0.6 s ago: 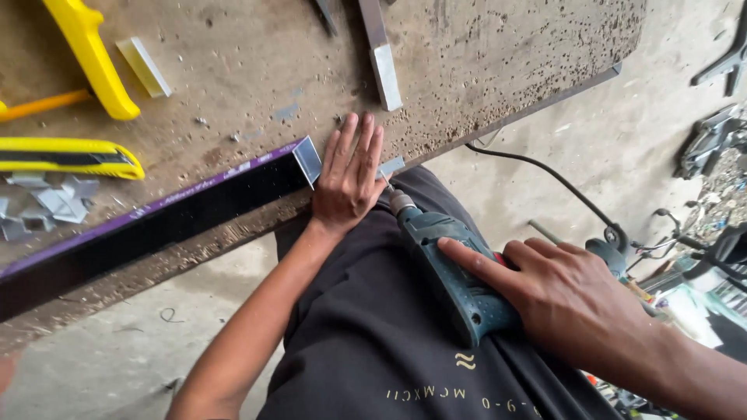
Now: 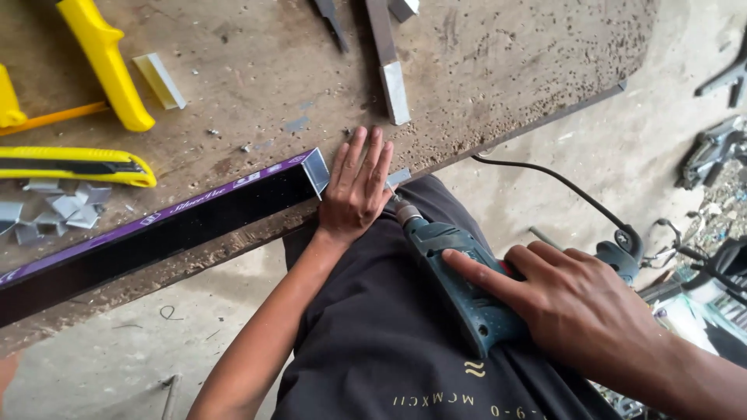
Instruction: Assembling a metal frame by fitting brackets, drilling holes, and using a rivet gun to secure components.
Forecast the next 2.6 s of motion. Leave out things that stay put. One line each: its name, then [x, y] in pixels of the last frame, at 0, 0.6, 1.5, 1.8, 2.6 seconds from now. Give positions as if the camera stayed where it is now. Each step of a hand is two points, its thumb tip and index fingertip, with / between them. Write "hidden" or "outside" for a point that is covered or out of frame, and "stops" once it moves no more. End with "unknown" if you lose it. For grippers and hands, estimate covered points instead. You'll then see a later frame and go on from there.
teal electric drill: [463, 278] [457, 267] [473, 48] [476, 56] [476, 56]
small aluminum angle bracket: [397, 178] [398, 179] [411, 188] [412, 238] [237, 266]
left hand: [390, 173]/[387, 145] [391, 169]/[397, 148] [410, 194]/[410, 184] [433, 250]/[422, 234] [205, 259]/[237, 210]
right hand: [511, 295]/[449, 250] [515, 305]/[454, 245] [472, 136]/[495, 51] [419, 233]/[416, 213] [269, 290]/[258, 285]

